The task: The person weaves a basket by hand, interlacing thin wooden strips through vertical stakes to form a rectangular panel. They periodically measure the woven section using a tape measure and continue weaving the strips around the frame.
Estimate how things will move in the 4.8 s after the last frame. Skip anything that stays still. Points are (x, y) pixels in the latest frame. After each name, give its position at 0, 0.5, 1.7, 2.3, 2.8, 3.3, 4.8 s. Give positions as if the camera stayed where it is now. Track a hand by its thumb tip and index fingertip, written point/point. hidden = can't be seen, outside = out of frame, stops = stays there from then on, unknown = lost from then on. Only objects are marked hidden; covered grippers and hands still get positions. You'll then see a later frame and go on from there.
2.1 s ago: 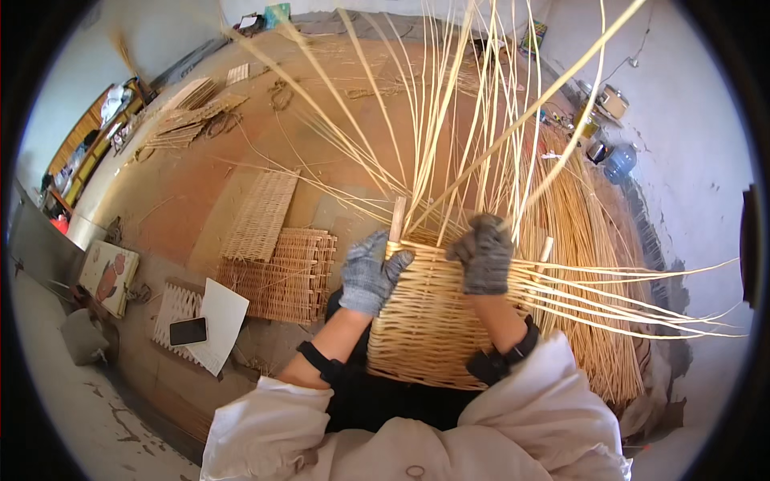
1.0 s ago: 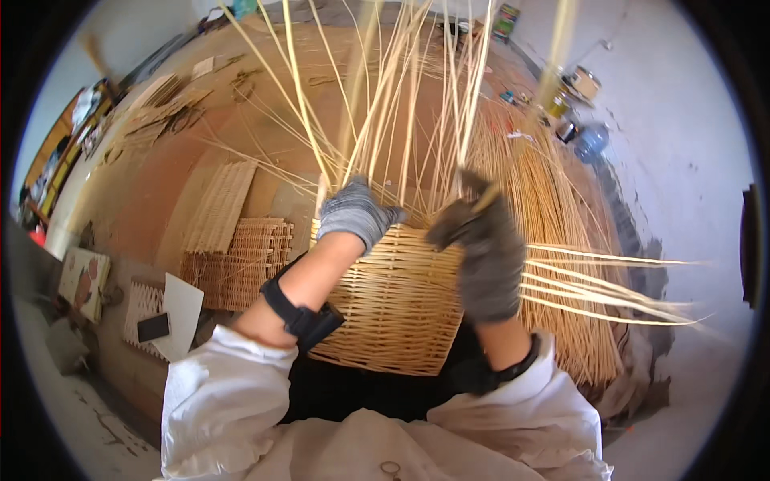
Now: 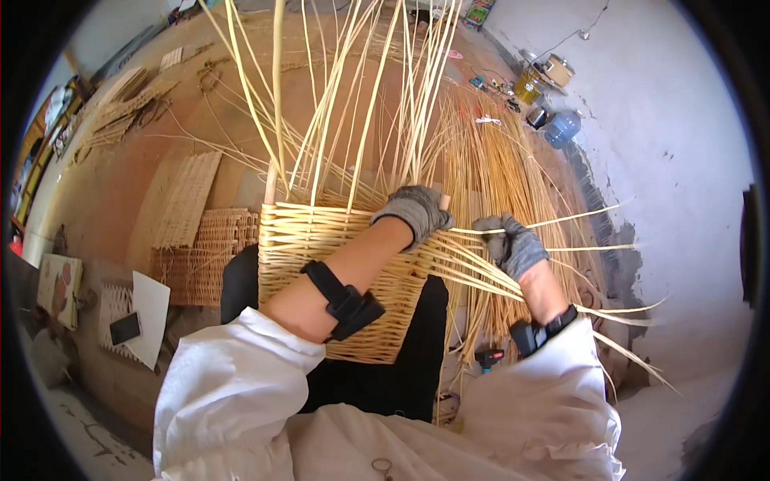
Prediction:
woven wicker basket: (343, 283) (344, 270) (334, 278) (341, 278) (331, 280) (340, 282) (308, 279)
left hand: (450, 218)/(433, 218) (494, 246)/(494, 243) (339, 229)/(325, 187) (336, 223)/(314, 181) (286, 195)/(296, 189) (310, 197)/(295, 189) (337, 214)/(321, 198)
right hand: (502, 215)/(489, 216) (435, 209)/(423, 192) (286, 78)/(284, 92) (259, 119)/(267, 139) (347, 179)/(344, 187) (418, 152)/(414, 144) (238, 162)/(241, 165)

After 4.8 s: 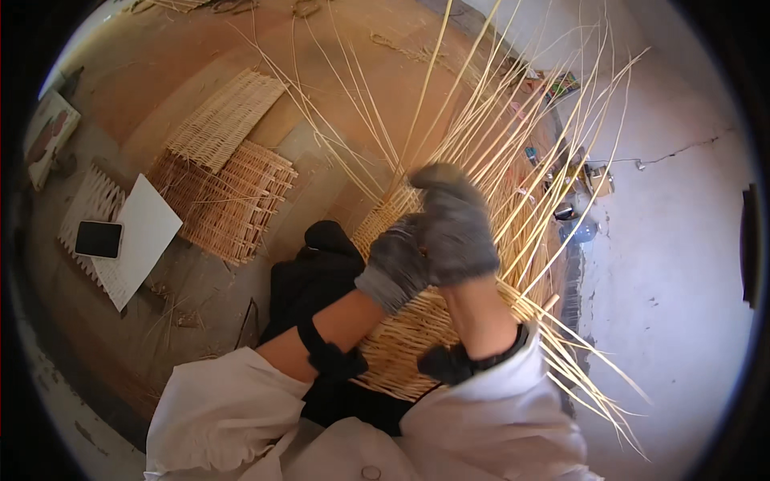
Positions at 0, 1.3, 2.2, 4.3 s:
woven wicker basket: (415, 319) (427, 321) (422, 317) (299, 191)
left hand: (447, 257)/(430, 228) (476, 225)/(462, 185) (539, 244)/(555, 216) (262, 109)/(267, 94)
right hand: (452, 176)/(445, 178) (539, 273)/(530, 267) (561, 300)/(559, 293) (386, 422)/(392, 420)

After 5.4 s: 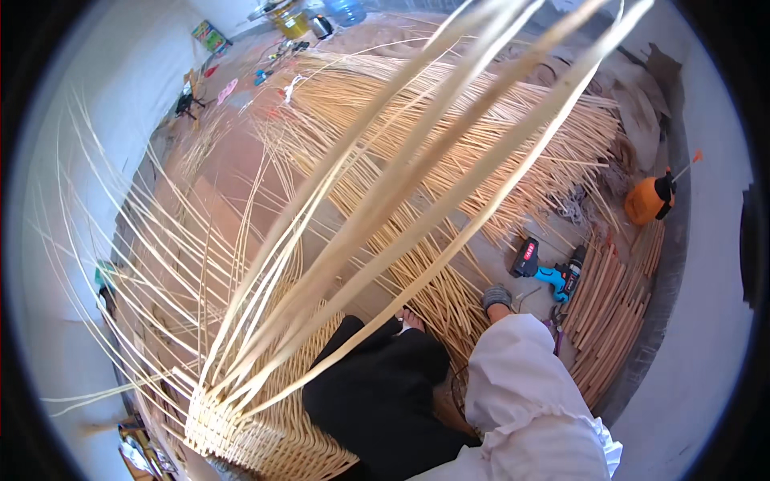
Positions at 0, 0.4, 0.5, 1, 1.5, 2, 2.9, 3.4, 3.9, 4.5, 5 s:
woven wicker basket: (271, 403) (273, 422) (277, 424) (273, 406) (242, 449) (239, 448) (257, 434) (245, 440) (235, 460) stops
blue and white tape measure: hidden hidden hidden (536, 380) (378, 457) outside (228, 315) (228, 315) (236, 410) (538, 299) (536, 350)
left hand: (206, 450)/(209, 437) (218, 452)/(219, 441) (225, 452)/(216, 444) (224, 446)/(232, 438) outside/(318, 464) outside/(292, 462) (176, 419)/(181, 419) (176, 418)/(181, 418) (153, 438)/(156, 431) (141, 402)/(139, 396) (190, 358)/(186, 339)
right hand: (483, 295)/(487, 295) (511, 310)/(514, 292) (526, 328)/(528, 312) (545, 341)/(532, 345) (384, 471)/(374, 444) outside (208, 331)/(215, 313) (203, 329)/(216, 306) (246, 386)/(255, 377) (527, 303)/(523, 305) (526, 354)/(524, 350)

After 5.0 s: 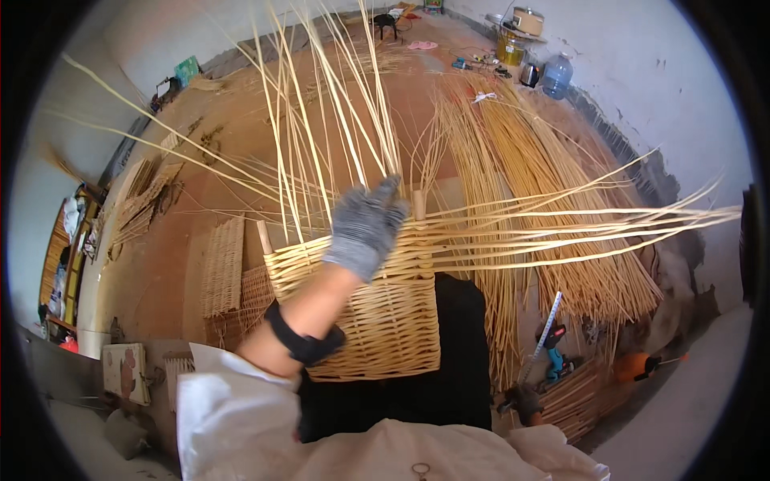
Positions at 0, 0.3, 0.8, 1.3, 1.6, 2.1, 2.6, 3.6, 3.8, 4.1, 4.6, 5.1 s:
woven wicker basket: (365, 307) (330, 292) (283, 338) (291, 327) (295, 318) (290, 313) (300, 361) (297, 366) (316, 365) (309, 364) (349, 355) (364, 354)
blue and white tape measure: (517, 394) (497, 364) (418, 195) (473, 164) (497, 219) (498, 221) (490, 288) (552, 422) (403, 329) (352, 299) (441, 168) (518, 235)
left hand: (406, 202)/(397, 186) (376, 161)/(363, 176) (83, 390)/(87, 363) (158, 352)/(169, 341) (151, 308)/(164, 303) (144, 309)/(156, 311) (165, 303)/(178, 315) (187, 288)/(207, 286) (189, 285)/(211, 289) (184, 290)/(211, 291) (198, 294)/(209, 293) (193, 284)/(206, 285)
right hand: (509, 393)/(509, 389) (498, 349)/(496, 347) (396, 172)/(395, 177) (444, 121)/(440, 125) (490, 168)/(484, 163) (498, 175)/(487, 177) (502, 263)/(491, 261) (519, 367)/(526, 353) (366, 322)/(382, 317) (320, 291)/(332, 297) (428, 162)/(432, 157) (492, 224)/(506, 226)

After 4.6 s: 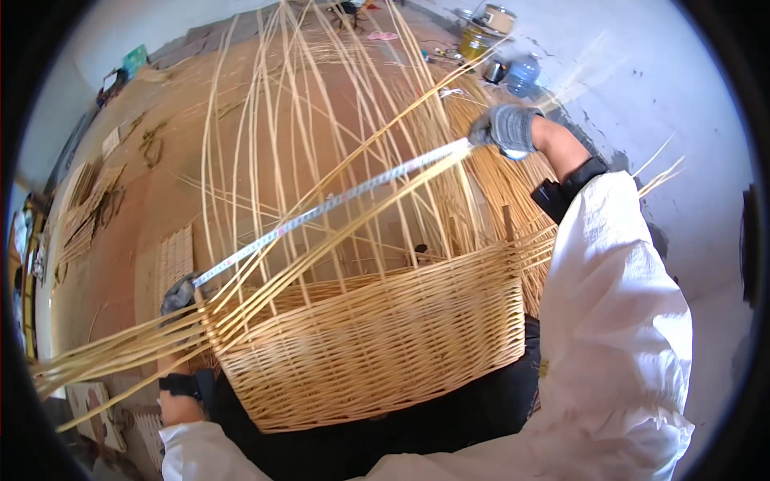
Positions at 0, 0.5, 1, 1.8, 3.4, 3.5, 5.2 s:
woven wicker basket: (379, 343) (380, 342) (381, 340) (390, 339) (422, 245) (430, 250) (389, 346)
blue and white tape measure: (511, 148) (542, 216) (533, 209) hidden hidden hidden hidden
left hand: (186, 280)/(199, 278) (180, 267)/(195, 268) (174, 271)/(191, 271) (174, 279)/(189, 282) (341, 337)/(325, 324) (390, 302)/(375, 277) (242, 287)/(257, 275)
right hand: (475, 143)/(474, 140) (513, 208)/(522, 211) (518, 205)/(517, 198) (489, 215)/(499, 215) (618, 150)/(611, 159) (615, 149)/(609, 159) (438, 289)/(443, 264)

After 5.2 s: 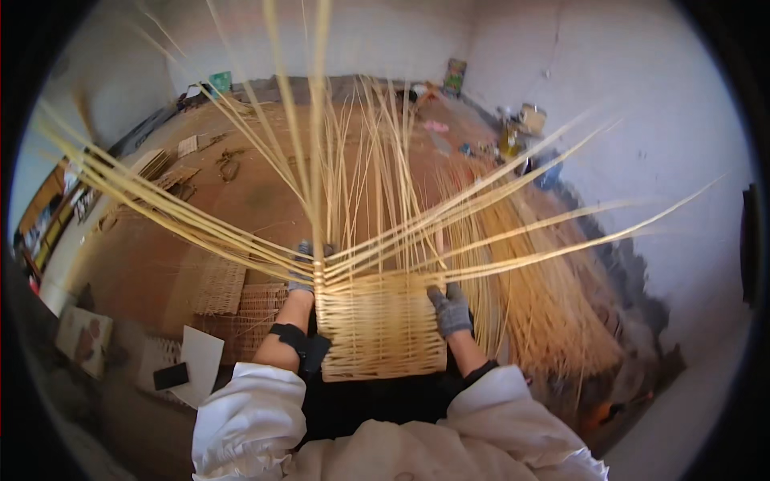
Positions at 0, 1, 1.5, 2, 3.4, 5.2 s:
woven wicker basket: (380, 325) (392, 315) (397, 316) (400, 322) (389, 326) (381, 334)
left hand: (294, 250)/(307, 247) (449, 307)/(440, 271) (352, 275)/(334, 267) (369, 280)/(365, 266) (381, 273)/(376, 273) (451, 314)/(429, 279)
right hand: (424, 289)/(432, 277) (483, 288)/(477, 288) (429, 246)/(423, 236) (434, 199)/(431, 201) (415, 211)/(415, 222) (464, 294)/(470, 292)

